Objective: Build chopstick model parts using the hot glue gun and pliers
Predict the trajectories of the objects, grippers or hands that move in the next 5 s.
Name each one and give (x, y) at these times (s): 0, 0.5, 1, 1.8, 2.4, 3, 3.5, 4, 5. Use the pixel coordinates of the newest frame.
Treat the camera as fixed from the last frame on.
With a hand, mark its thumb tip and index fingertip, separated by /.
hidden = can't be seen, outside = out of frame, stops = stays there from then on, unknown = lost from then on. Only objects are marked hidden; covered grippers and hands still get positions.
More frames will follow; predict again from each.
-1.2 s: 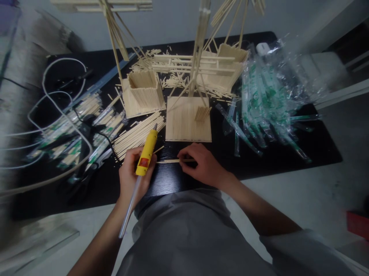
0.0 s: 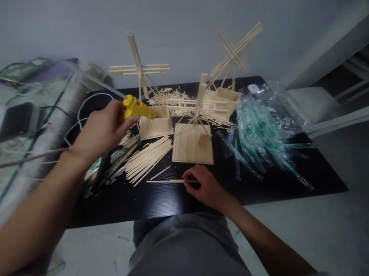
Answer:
yellow hot glue gun: (136, 108) (158, 106) (152, 108) stops
glued pair of overlapping chopsticks: (172, 181) (172, 181) (172, 180) (181, 180) (181, 181) (179, 181) stops
left hand: (140, 119)/(124, 114) (160, 115)/(149, 106) (166, 156)/(167, 155) (175, 182)/(176, 182) (174, 182)/(175, 182) (171, 182)/(171, 181) stops
right hand: (187, 181)/(184, 181) (187, 182)/(184, 181) (187, 182)/(185, 181) (197, 181)/(195, 181) (198, 181)/(196, 181) (198, 182)/(196, 180) (198, 181)/(196, 181) (184, 182)/(180, 181) (191, 181)/(187, 179)

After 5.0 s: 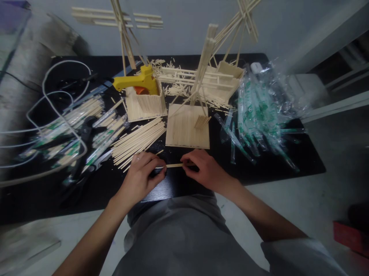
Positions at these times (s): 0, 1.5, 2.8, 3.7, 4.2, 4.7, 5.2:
left hand: (164, 168)/(166, 168) (165, 168)/(165, 164) (165, 166)/(164, 163) (160, 164)/(161, 165) (157, 162)/(158, 163) (154, 161)/(155, 162) (143, 158)/(145, 160)
right hand: (186, 166)/(182, 164) (201, 152)/(204, 158) (223, 139)/(222, 148) (207, 146)/(209, 153) (196, 157)/(200, 156) (182, 165)/(179, 163) (184, 165)/(182, 163)

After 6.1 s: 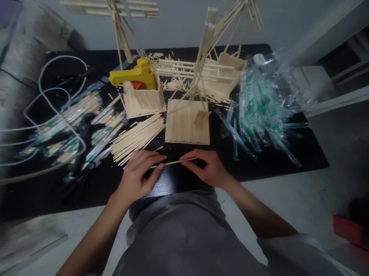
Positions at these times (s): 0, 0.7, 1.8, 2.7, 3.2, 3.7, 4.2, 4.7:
glued pair of overlapping chopsticks: (172, 163) (171, 160) (175, 162) (185, 163) (184, 160) (184, 160) (185, 162) (178, 165)
single wooden chopstick: hidden hidden hidden hidden hidden (148, 157) (153, 163) (129, 155)
left hand: (161, 165)/(165, 160) (134, 157)/(141, 162) (164, 167)/(164, 165) (138, 150)/(139, 148) (138, 147)/(135, 148) (153, 153)/(152, 152) (153, 166)/(158, 155) (134, 156)/(136, 162)
right hand: (183, 164)/(180, 162) (184, 161)/(182, 159) (183, 162)/(184, 162) (192, 150)/(194, 151) (193, 146)/(196, 148) (193, 148)/(194, 147) (192, 148)/(194, 146) (189, 154)/(197, 152)

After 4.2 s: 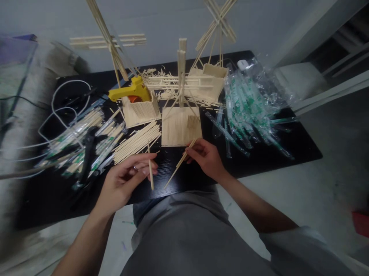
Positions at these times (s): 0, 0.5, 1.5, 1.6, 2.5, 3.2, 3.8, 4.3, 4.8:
glued pair of overlapping chopsticks: (180, 163) (175, 167) (172, 166) stops
single wooden chopstick: (150, 165) (128, 159) (171, 187) (166, 187) (173, 178) (177, 177) (179, 177) (178, 175) (185, 172)
black-handled scissors: (86, 189) (86, 189) (86, 189) (86, 189) (86, 189) (80, 199) (83, 199) (86, 198) (106, 162)
left hand: (150, 167)/(154, 158) (132, 160)/(135, 166) (160, 190)/(162, 191) (164, 191)/(167, 193) (75, 191)/(72, 190) (78, 210)/(76, 205) unknown
right hand: (185, 150)/(188, 148) (184, 156)/(192, 153) (177, 189)/(175, 190) (167, 193)/(167, 197) (168, 177)/(164, 181) (169, 178)/(170, 178) (170, 176)/(161, 172) (169, 173)/(162, 170) (175, 167)/(174, 172)

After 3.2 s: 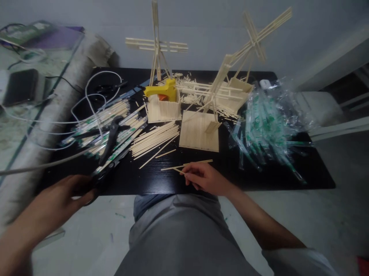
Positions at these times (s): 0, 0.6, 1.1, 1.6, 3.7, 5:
single wooden chopstick: (190, 177) (192, 177) (192, 175) (199, 174) (203, 191) hidden
black-handled scissors: (96, 179) (101, 179) (106, 179) (127, 149) (131, 151) (131, 151)
black cutting pliers: (111, 141) (111, 141) (111, 141) (111, 141) hidden (174, 172)
right hand: (183, 176)/(182, 177) (185, 175)/(175, 169) (184, 172)/(177, 167) (192, 166)/(187, 172) (186, 177)/(181, 178) (195, 166)/(195, 175)

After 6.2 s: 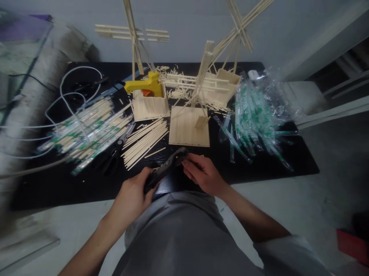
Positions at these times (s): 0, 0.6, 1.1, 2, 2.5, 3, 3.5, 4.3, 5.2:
black cutting pliers: (165, 168) (167, 168) (168, 170) (168, 171) (168, 170) (167, 168) (167, 171) (133, 154) (96, 143)
left hand: (156, 182)/(155, 179) (157, 182)/(157, 176) (155, 184)/(157, 177) (153, 185)/(158, 176) (152, 185)/(155, 181) (153, 184)/(156, 179) (153, 186)/(159, 175) (136, 169)/(136, 171) (102, 149)/(77, 142)
right hand: (181, 161)/(179, 170) (182, 165)/(184, 172) (184, 165)/(184, 175) (185, 165)/(183, 176) (183, 163)/(184, 178) (183, 162)/(181, 173) (184, 165)/(185, 180) (185, 162)/(175, 159) (188, 162)/(189, 161)

